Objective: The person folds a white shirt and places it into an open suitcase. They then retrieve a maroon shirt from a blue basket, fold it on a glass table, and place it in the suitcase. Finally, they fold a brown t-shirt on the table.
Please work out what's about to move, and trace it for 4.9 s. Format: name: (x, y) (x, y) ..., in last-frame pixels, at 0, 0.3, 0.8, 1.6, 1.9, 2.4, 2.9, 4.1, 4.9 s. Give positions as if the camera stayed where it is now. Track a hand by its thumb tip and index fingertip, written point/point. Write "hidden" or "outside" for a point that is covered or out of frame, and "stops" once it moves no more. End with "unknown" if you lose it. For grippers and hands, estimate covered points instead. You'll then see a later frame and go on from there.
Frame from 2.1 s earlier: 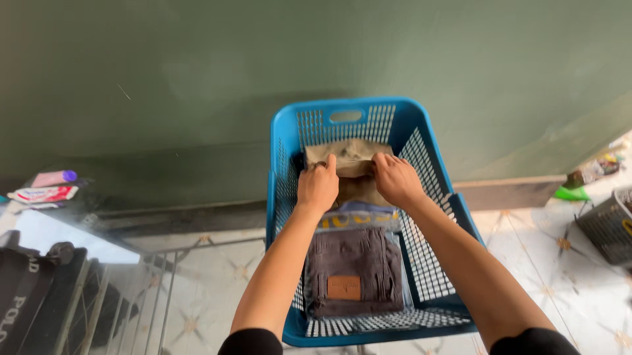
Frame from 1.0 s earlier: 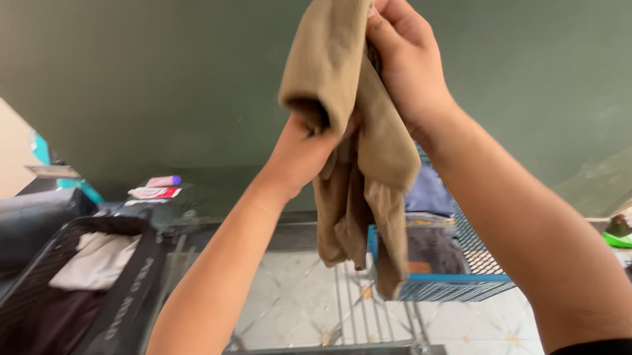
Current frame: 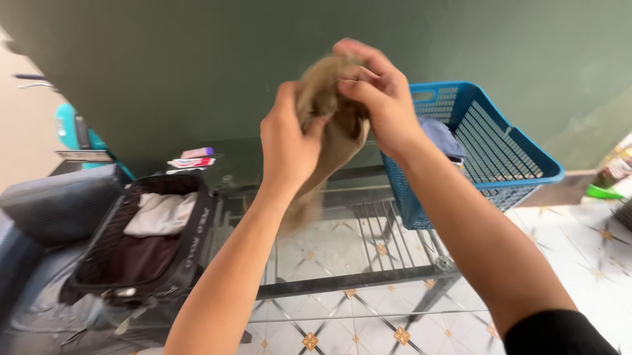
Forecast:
brown t-shirt: (331, 133) (340, 217) (309, 188) (311, 194) (294, 202) (324, 206) (327, 205) (334, 214) (333, 234)
left hand: (330, 114)/(308, 88) (287, 115)/(271, 89) (205, 94)/(210, 96) (149, 184)/(161, 160) (111, 147)/(119, 149) (187, 149)/(190, 157) (257, 157)/(250, 156) (257, 274)/(254, 277) (248, 306)/(240, 309)
right hand: (346, 91)/(343, 55) (368, 150)/(368, 127) (436, 121)/(424, 103) (462, 104)/(482, 86) (488, 103)/(492, 98) (465, 108)/(464, 111) (389, 130)/(397, 131) (415, 276)/(423, 278) (420, 319)/(427, 321)

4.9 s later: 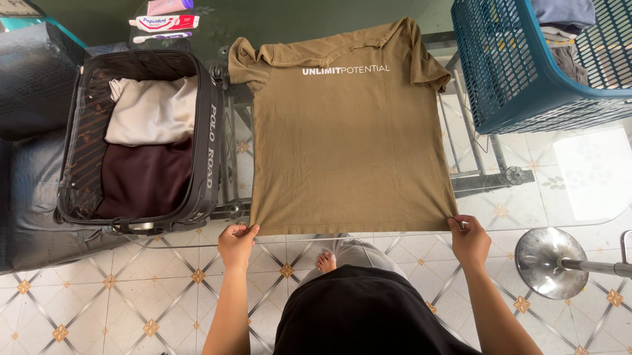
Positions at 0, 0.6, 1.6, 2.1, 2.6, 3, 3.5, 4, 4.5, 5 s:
brown t-shirt: (349, 133) (351, 141) (342, 113) (347, 102) (340, 97) (338, 103) (341, 97) (353, 105) (355, 130) (356, 135)
left hand: (256, 226)/(248, 229) (269, 225)/(252, 223) (317, 55)/(317, 52) (311, 25)/(306, 22) (305, 59)/(305, 52) (242, 71)/(231, 56) (229, 60)/(217, 46) (366, 84)/(361, 71) (448, 217)/(459, 211) (449, 241)/(446, 239)
right hand: (451, 221)/(456, 221) (447, 215)/(455, 209) (377, 38)/(376, 35) (380, 31)/(384, 27) (342, 58)/(343, 42) (342, 57)/(343, 43) (343, 54)/(344, 41) (403, 78)/(410, 62) (454, 61)/(459, 59) (451, 42)/(448, 38)

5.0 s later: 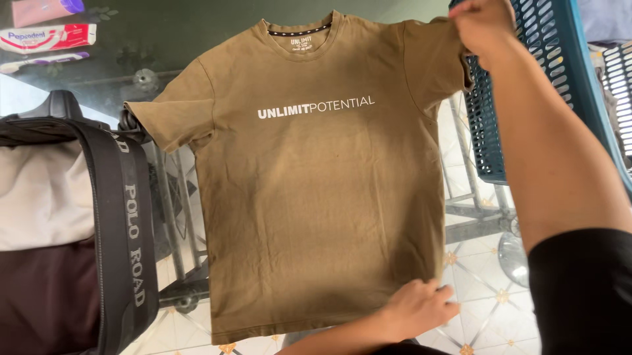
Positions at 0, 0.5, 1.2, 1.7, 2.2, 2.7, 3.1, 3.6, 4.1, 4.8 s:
brown t-shirt: (321, 173) (288, 194) (285, 211) (284, 215) (299, 236) (300, 227) (295, 204) (295, 189) (289, 192) (290, 179)
left hand: (438, 312)/(434, 309) (387, 332)/(382, 341) (384, 352)/(376, 345) (335, 313)/(329, 305) (333, 295)/(330, 290) (311, 231)/(305, 223) (285, 125)/(276, 129) (284, 95)/(275, 103) (269, 87)/(263, 84) (337, 108)/(332, 91)
right hand: (453, 22)/(448, 14) (334, 43)/(338, 30) (283, 90)/(285, 69) (363, 292)/(371, 282) (361, 348)/(361, 337) (349, 348)/(349, 325) (351, 339)/(347, 320) (339, 335)/(338, 314) (347, 341)/(342, 317) (391, 283)/(394, 270)

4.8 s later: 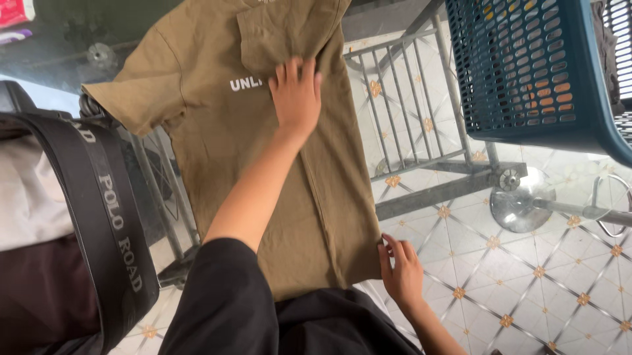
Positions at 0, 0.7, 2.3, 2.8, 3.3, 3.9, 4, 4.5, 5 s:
brown t-shirt: (276, 153) (281, 125) (282, 123) (293, 149) (295, 129) (284, 139) (286, 133) (293, 146) (302, 158)
left hand: (319, 78)/(312, 61) (268, 13)/(262, 1) outside unknown
right hand: (381, 248)/(383, 236) (375, 15)/outside (389, 230)/(396, 217) (393, 271)/(401, 271) (394, 270)/(406, 270) (406, 260)/(415, 257) (407, 258)/(416, 254) (388, 167)/(388, 158) (313, 92)/(314, 85)

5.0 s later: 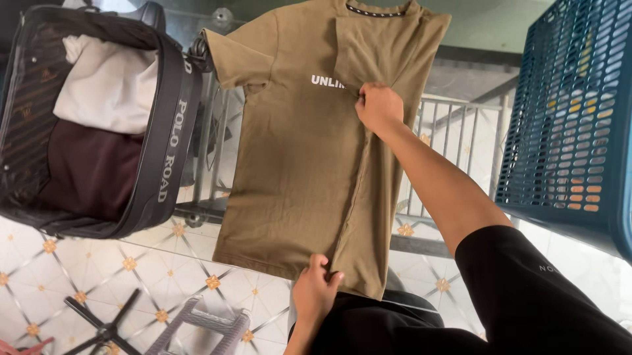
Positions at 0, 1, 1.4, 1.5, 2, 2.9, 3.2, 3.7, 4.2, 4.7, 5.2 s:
brown t-shirt: (326, 148) (319, 148) (301, 161) (298, 165) (295, 177) (295, 164) (306, 157) (311, 167) (352, 158) (352, 152) (355, 149)
left hand: (341, 273)/(325, 261) (374, 294)/(363, 266) (242, 266)/(219, 263) (218, 254)/(200, 252) (205, 254)/(204, 252) (218, 270)/(209, 269) (219, 271)/(213, 276) (241, 299)/(231, 292) (300, 304)/(302, 295) (312, 298)/(312, 289) (289, 263)/(274, 261)
right hand: (360, 96)/(363, 91) (347, 231)/(341, 194) (324, 317)/(313, 279) (318, 315)/(310, 279) (300, 320)/(304, 287) (219, 122)/(217, 91) (234, 75)/(236, 62) (345, 14)/(358, 7) (426, 83)/(420, 90) (413, 18)/(436, 20) (401, 12)/outside

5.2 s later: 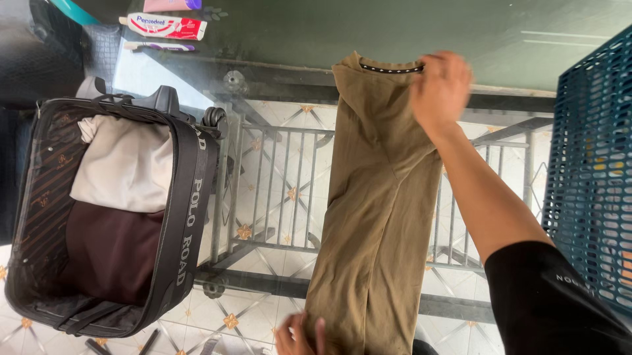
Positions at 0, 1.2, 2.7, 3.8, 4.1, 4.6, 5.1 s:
brown t-shirt: (380, 207) (380, 180) (384, 191) (384, 225) (393, 225) (397, 229) (399, 238)
left hand: (319, 321)/(303, 318) (311, 310)/(307, 314) (336, 319)/(315, 298) (319, 311)/(309, 294) (319, 311)/(308, 300) (351, 349)/(351, 336) (357, 345)/(359, 328)
right hand: (419, 77)/(424, 60) (337, 29)/(345, 33) (382, 319)/(391, 301) (375, 335)/(389, 321) (372, 336)/(379, 325) (406, 337)/(428, 331) outside/(418, 349)

